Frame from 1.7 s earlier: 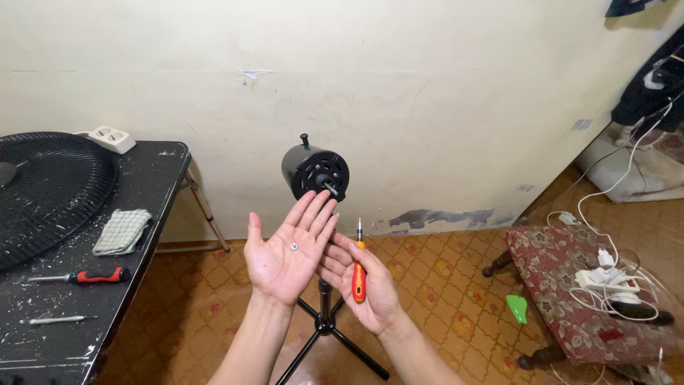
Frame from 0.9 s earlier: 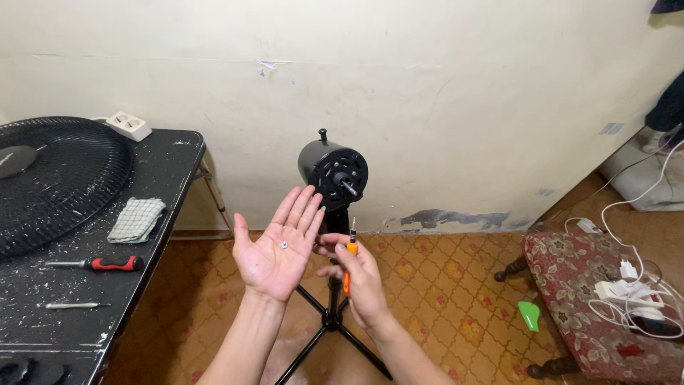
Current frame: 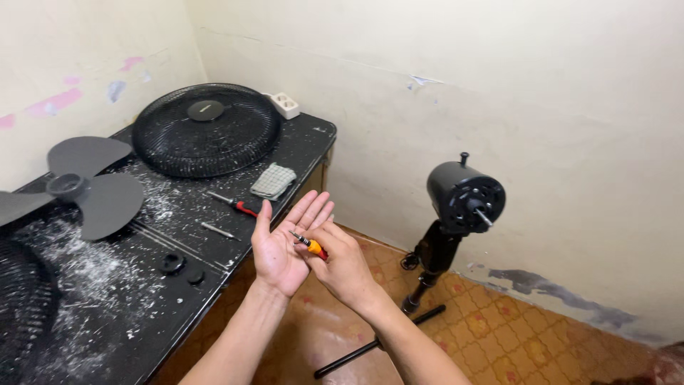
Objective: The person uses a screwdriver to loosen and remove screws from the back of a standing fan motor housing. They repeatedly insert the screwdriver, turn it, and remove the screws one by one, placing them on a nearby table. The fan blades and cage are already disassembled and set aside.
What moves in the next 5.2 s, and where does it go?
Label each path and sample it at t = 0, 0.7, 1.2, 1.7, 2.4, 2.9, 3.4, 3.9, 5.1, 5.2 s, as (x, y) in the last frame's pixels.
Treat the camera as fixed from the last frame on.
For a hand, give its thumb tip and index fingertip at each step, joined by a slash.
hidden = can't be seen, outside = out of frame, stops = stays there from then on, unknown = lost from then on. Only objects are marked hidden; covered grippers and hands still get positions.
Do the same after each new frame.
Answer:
orange and red screwdriver: (313, 247) (283, 241) (299, 246) (316, 252) (346, 248) (359, 248) (437, 256) (527, 270) (506, 250) (509, 250)
small silver screw: (295, 242) hidden hidden (172, 296) (179, 295) (173, 296) (171, 293) hidden hidden hidden
left hand: (265, 202)/(316, 192) (243, 245)/(250, 238) (150, 306)/(150, 300) (170, 297)/(170, 290) (174, 298)/(178, 290) (167, 300)/(171, 292) (167, 261)/(169, 253) (428, 224)/(442, 193) (492, 229)/(504, 192) (492, 229)/(502, 192)
right hand: (300, 250)/(302, 234) (269, 243)/(261, 229) (283, 245)/(279, 241) (298, 249)/(296, 246) (330, 244)/(327, 243) (343, 245)/(341, 242) (423, 251)/(417, 259) (517, 277)/(516, 259) (508, 249)/(500, 251) (510, 243)/(503, 246)

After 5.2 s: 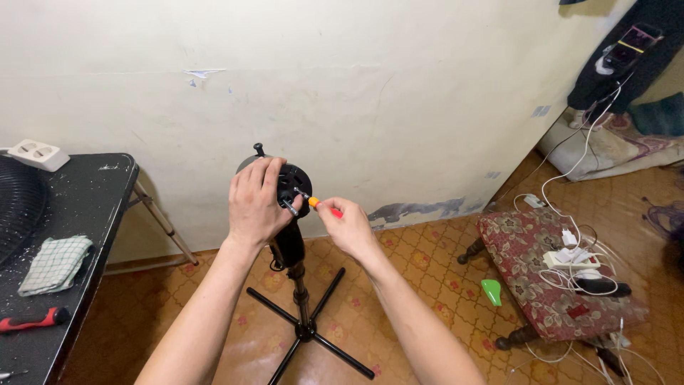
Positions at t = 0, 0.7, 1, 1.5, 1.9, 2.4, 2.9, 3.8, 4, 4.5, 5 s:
left hand: (297, 196)/(281, 161) (295, 195)/(280, 160) (295, 196)/(279, 161) (296, 195)/(279, 163) (298, 198)/(281, 155) (283, 219)/(306, 222) (312, 203)/(323, 200) (312, 208)/(322, 196) (314, 210)/(322, 195) (309, 206)/(319, 199) (309, 202)/(322, 197)
right hand: (318, 201)/(319, 204) (313, 213)/(314, 192) (323, 206)/(323, 189) (328, 204)/(327, 190) (326, 213)/(323, 199) (330, 209)/(327, 197) (330, 219)/(326, 203) (331, 219)/(338, 203) (334, 215)/(337, 205) (335, 219)/(340, 204) (337, 220)/(330, 210)

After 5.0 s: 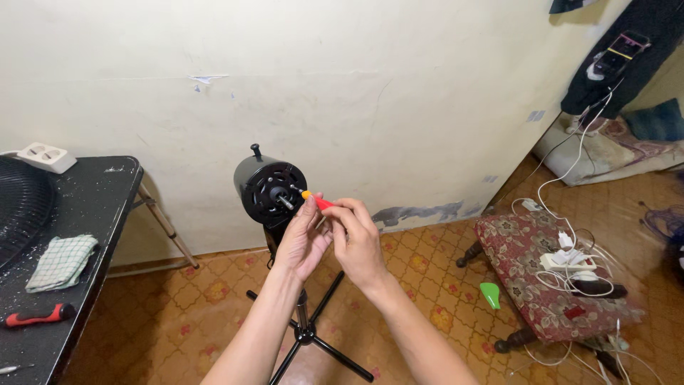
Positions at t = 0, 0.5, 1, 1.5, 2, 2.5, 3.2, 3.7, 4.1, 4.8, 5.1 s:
left hand: (308, 201)/(320, 196) (312, 201)/(316, 188) (311, 201)/(319, 193) (309, 202)/(317, 194) (308, 200)/(316, 191) (310, 201)/(317, 193) (305, 201)/(314, 192) (306, 195)/(315, 195) (309, 204)/(317, 192) (311, 207)/(317, 192) (295, 202)/(304, 189)
right hand: (334, 218)/(327, 207) (333, 208)/(337, 198) (327, 214)/(329, 201) (329, 209)/(333, 199) (327, 207)/(331, 195) (330, 211)/(335, 196) (327, 211)/(329, 198) (332, 215)/(328, 201) (331, 213)/(335, 200) (332, 205)/(339, 198) (328, 208)/(331, 198)

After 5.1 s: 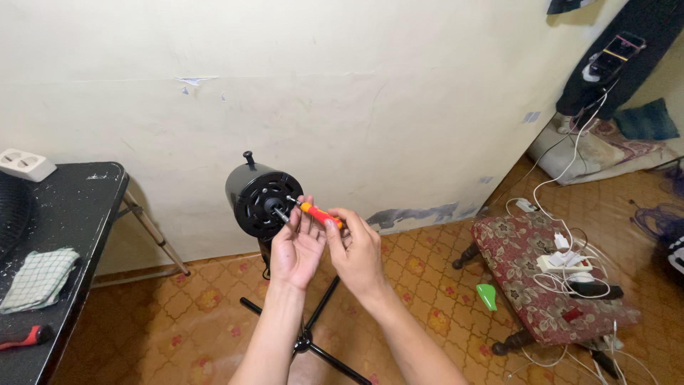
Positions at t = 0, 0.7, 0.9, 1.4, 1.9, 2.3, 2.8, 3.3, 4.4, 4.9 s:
orange and red screwdriver: (316, 214) (315, 214) (314, 216) (312, 216) (315, 224) (329, 238) (369, 223) (356, 210) (331, 274) (330, 279)
small silver screw: (289, 197) (288, 193) (288, 195) (289, 195) (286, 199) (305, 200) (330, 214) (337, 215) (268, 236) (265, 239)
left hand: (293, 212)/(301, 197) (284, 197)/(293, 189) (284, 198)/(293, 191) (283, 197)/(295, 190) (286, 201)/(292, 197) (301, 203)/(311, 202) (325, 214)/(333, 214) (319, 210)/(340, 208) (207, 208)/(280, 171) (204, 212)/(277, 175)
right hand: (327, 220)/(331, 209) (325, 234)/(325, 219) (325, 233)/(325, 220) (326, 238)/(321, 226) (328, 246)/(327, 229) (329, 252)/(333, 233) (354, 225)/(348, 216) (345, 215)/(346, 208) (329, 254)/(301, 238) (328, 255)/(301, 241)

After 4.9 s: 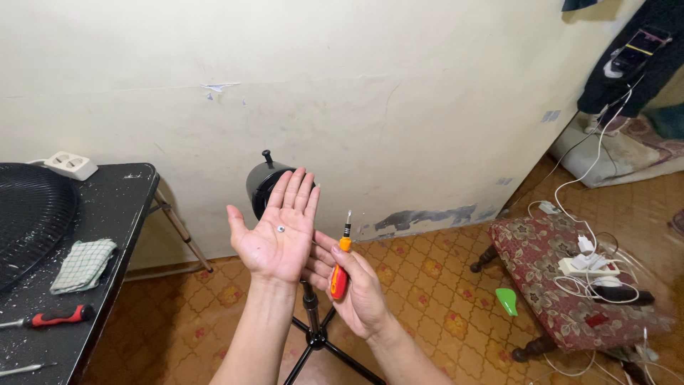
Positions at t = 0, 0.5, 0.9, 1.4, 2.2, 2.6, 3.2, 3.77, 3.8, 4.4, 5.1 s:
orange and red screwdriver: (341, 267) (329, 242) (262, 246) (220, 252) (52, 364) outside outside outside outside (67, 354) (74, 351)
small silver screw: (280, 228) (270, 236) (241, 250) (198, 261) hidden hidden hidden outside stops
left hand: (226, 203)/(292, 169) (216, 207)/(283, 175) (182, 220)/(249, 188) (139, 232)/(202, 195) outside outside outside outside outside outside outside
right hand: (338, 244)/(314, 232) (302, 247)/(299, 238) (242, 257)/(242, 242) (204, 263)/(204, 248) outside/(25, 377) outside outside outside outside (46, 367)/(72, 358) (50, 365)/(73, 362)

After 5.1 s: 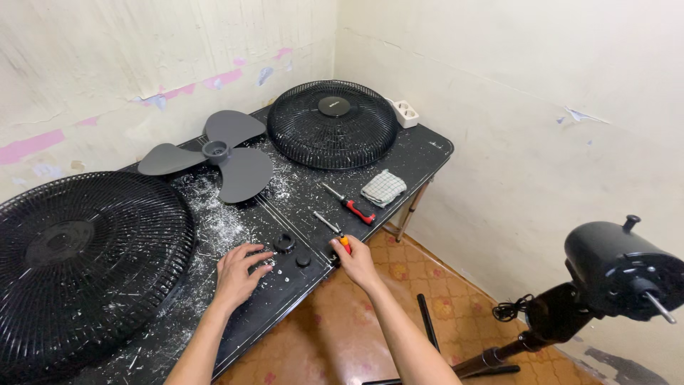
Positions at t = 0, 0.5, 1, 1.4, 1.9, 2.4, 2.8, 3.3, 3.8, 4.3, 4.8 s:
orange and red screwdriver: (344, 243) (442, 272) (672, 356) outside outside outside (669, 382) (680, 359) (674, 352) (662, 324) (651, 324)
left hand: (270, 267)/(270, 255) (283, 228)/(284, 221) (547, 282)/(551, 249) (550, 336)/(541, 287) (571, 328)/(560, 307) (558, 326)/(549, 307) (560, 323)/(549, 301) (564, 328)/(556, 309) (528, 249)/(517, 242) (627, 299)/(656, 267) (624, 297)/(652, 268)
right hand: (332, 240)/(338, 248) (447, 270)/(429, 271) (670, 366)/(648, 337) outside outside outside outside/(668, 381) outside/(674, 351) outside/(666, 348) (682, 327)/(658, 317) (664, 328)/(651, 317)

